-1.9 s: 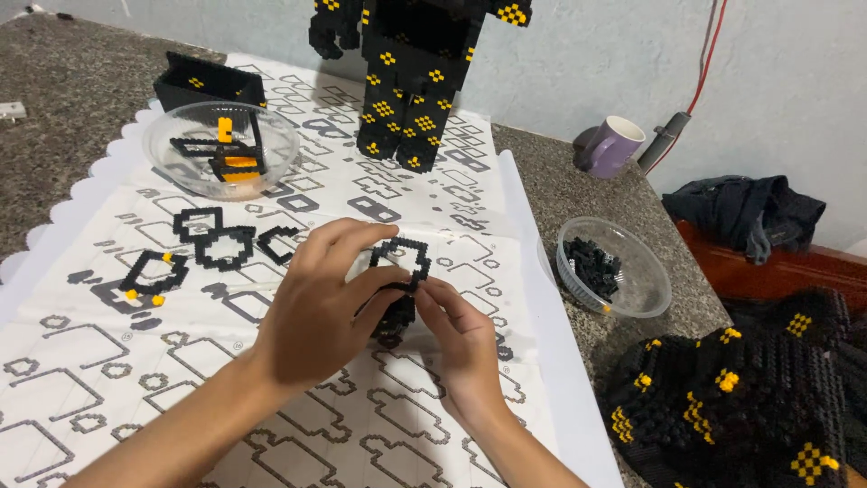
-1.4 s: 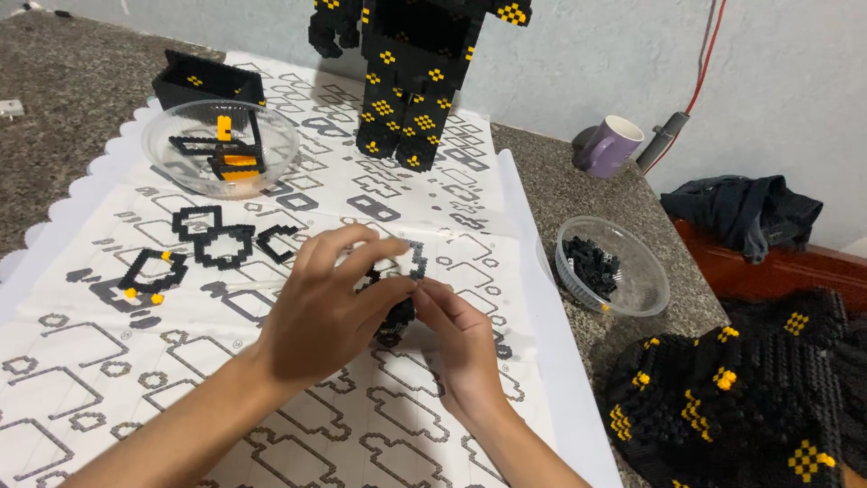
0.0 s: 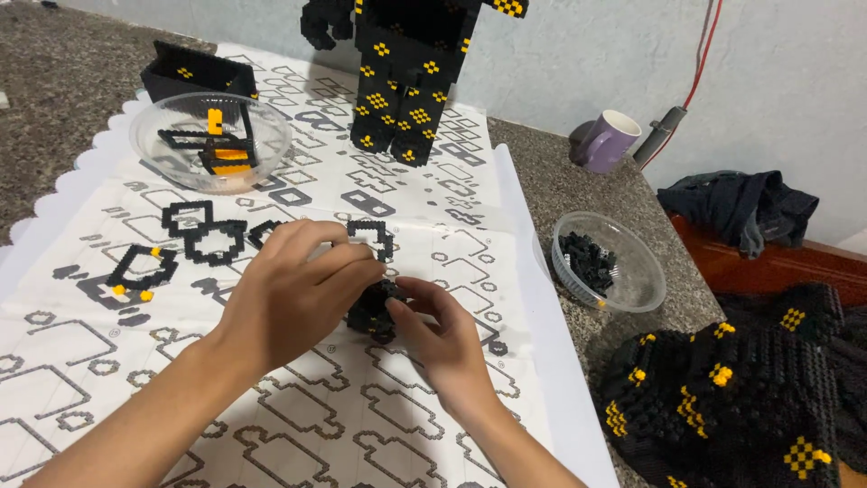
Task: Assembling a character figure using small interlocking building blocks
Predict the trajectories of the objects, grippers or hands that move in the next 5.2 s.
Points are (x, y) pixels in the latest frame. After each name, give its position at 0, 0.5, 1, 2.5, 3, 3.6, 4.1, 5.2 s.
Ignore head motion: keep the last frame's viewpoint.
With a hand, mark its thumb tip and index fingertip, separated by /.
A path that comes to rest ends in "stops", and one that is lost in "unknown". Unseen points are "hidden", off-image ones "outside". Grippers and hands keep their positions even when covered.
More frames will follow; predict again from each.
black block ring layer: (368, 243) (358, 236) (339, 215) (379, 293) (379, 290) (372, 287) (379, 281) (391, 272)
hollow black block arm section: (375, 310) (374, 308) (374, 308) (378, 308) (377, 306) (373, 298) (374, 296) (387, 285)
left hand: (368, 271)/(372, 272) (362, 262)/(365, 269) (349, 253)/(353, 248) (380, 329)/(386, 319) (374, 337)/(387, 320) (364, 312)/(378, 289) (355, 295)/(370, 288) (303, 291)/(306, 277)
right hand: (394, 304)/(394, 286) (413, 298)/(404, 287) (409, 322)/(400, 298) (420, 310)/(409, 284) (373, 341)/(396, 268) (378, 331)/(386, 269) (380, 326)/(388, 265) (389, 315)/(400, 253)

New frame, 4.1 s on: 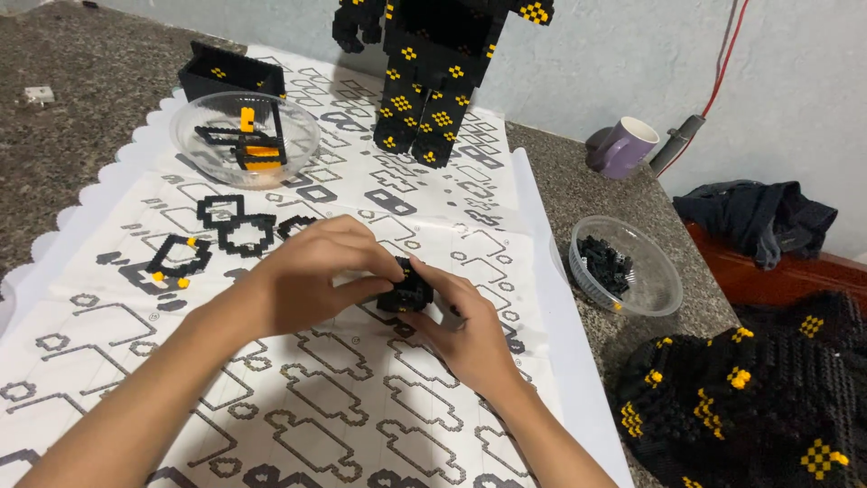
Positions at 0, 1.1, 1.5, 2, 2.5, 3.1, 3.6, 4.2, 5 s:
black block ring layer: (408, 275) (419, 267) (409, 276) (410, 256) (419, 252) (425, 255) (395, 222) (397, 229) (410, 257)
left hand: (386, 287)/(400, 281) (335, 283)/(337, 269) (409, 297)/(410, 257) (399, 285)/(407, 240) (408, 280)/(416, 239) (419, 283)/(437, 283) (398, 259)/(403, 255) (394, 256)/(399, 265) (412, 277)/(412, 285)
right hand: (407, 319)/(416, 261) (416, 308)/(428, 249) (405, 322)/(419, 263) (406, 316)/(440, 241) (432, 295)/(425, 281) (434, 291)/(420, 289) (403, 311)/(426, 263) (405, 316)/(428, 282) (408, 316)/(423, 292)

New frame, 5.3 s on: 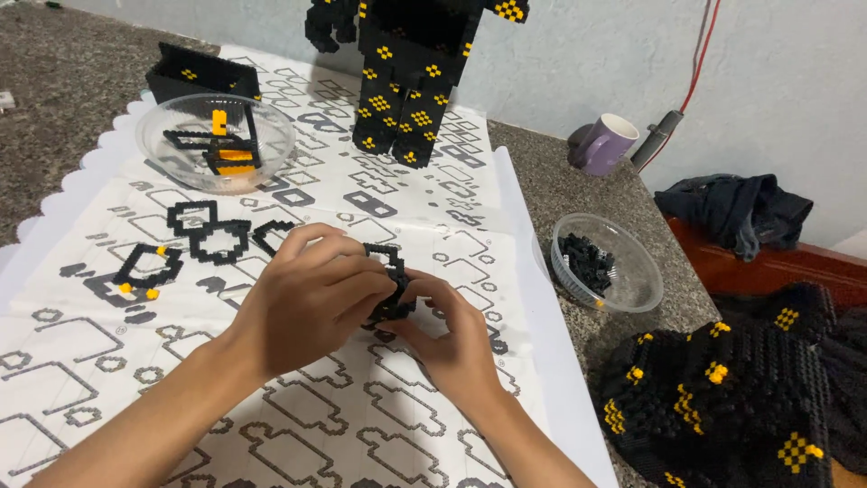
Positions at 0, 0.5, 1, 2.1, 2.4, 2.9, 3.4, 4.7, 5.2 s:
right hand: (385, 324)/(400, 302) (385, 324)/(399, 301) (394, 327)/(392, 304) (386, 326)/(392, 302) (387, 326)/(394, 304) (385, 330)/(394, 303) (386, 330)/(395, 302) (385, 330)/(397, 305) (383, 331)/(420, 279)

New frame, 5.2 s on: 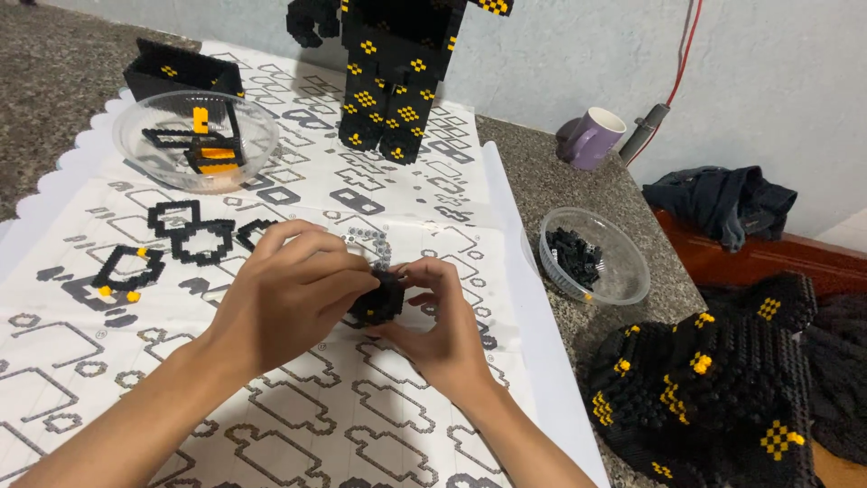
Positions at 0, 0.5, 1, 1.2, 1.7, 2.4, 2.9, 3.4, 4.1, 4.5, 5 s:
black block ring layer: (367, 251) (372, 260) (378, 277) (380, 278) hidden hidden hidden hidden hidden hidden hidden
small white hammer: hidden hidden hidden hidden hidden hidden hidden hidden (326, 282) (328, 224) (388, 272)
left hand: (363, 279)/(370, 282) (372, 286)/(378, 290) (377, 308)/(385, 303) (377, 308)/(385, 303) (365, 303)/(386, 299) (362, 305)/(379, 299) (362, 307)/(378, 301) (366, 306)/(381, 300) (319, 290)/(324, 292) (317, 229)/(337, 232) (365, 282)/(372, 276)
right hand: (369, 329)/(405, 276) (372, 322)/(405, 269) (367, 320)/(397, 261) (375, 321)/(395, 265) (382, 318)/(384, 272) (374, 312)/(381, 270) (379, 316)/(388, 271) (378, 321)/(398, 257) (375, 320)/(377, 273) stops

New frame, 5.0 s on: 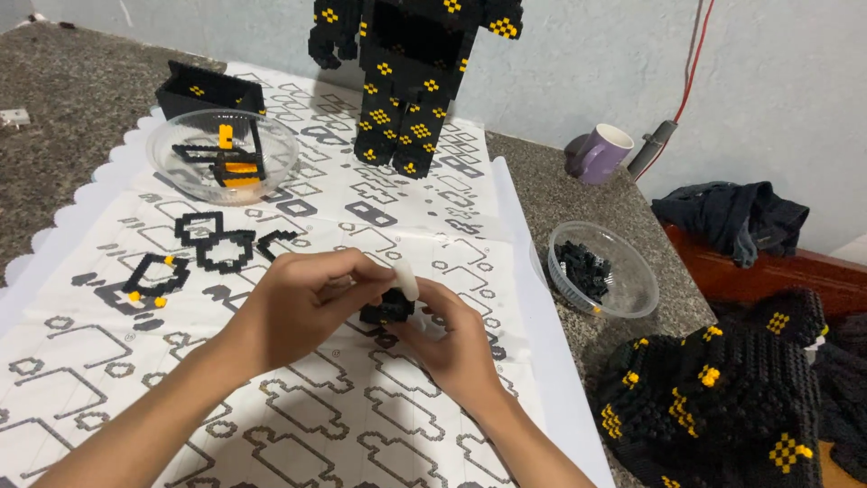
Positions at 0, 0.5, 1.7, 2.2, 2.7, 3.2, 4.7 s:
hollow black block arm section: (389, 306) (388, 301) (387, 289) (399, 294) (405, 295) (408, 298) (401, 302)
small white hammer: (402, 279) (391, 291) (357, 233) (390, 274) (398, 282) (403, 279) (384, 272)
left hand: (380, 289)/(386, 284) (377, 297)/(345, 313) (346, 239)/(357, 232) (370, 278)/(381, 279) (380, 285)/(388, 288) (379, 285)/(392, 291) (377, 272)/(370, 293)
right hand: (390, 324)/(391, 285) (392, 328)/(395, 287) (379, 326)/(399, 274) (393, 325)/(399, 274) (387, 315)/(398, 259) (392, 321)/(401, 258) (391, 329)/(398, 268)

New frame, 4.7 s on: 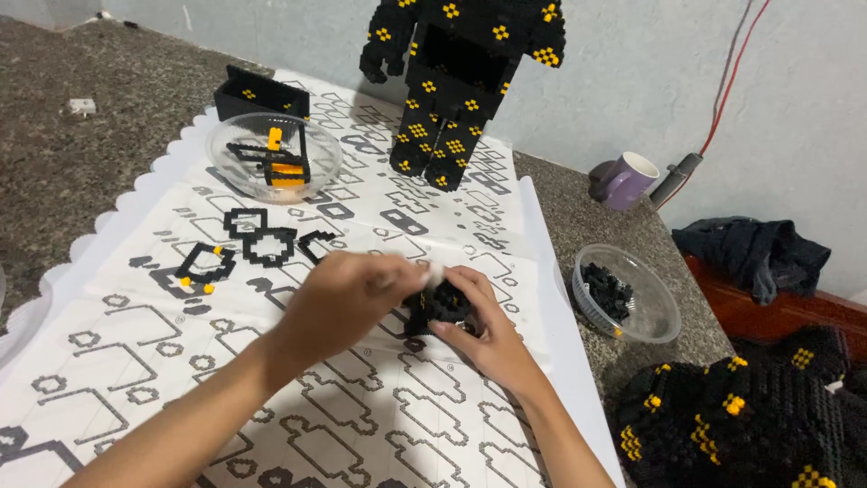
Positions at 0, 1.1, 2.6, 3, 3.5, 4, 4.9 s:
small white hammer: (432, 277) (440, 266) (420, 282) (421, 268) (414, 250) (406, 249) hidden
left hand: (426, 276)/(417, 295) (432, 279)/(439, 280) (401, 295)/(404, 300) (413, 277)/(416, 274) (398, 258)/(406, 259) (396, 252)/(402, 263) (420, 286)/(428, 268)
right hand: (427, 332)/(436, 275) (448, 331)/(450, 269) (436, 322)/(445, 261) (436, 324)/(444, 262) (431, 335)/(455, 248) (407, 343)/(451, 266) (436, 316)/(468, 268)

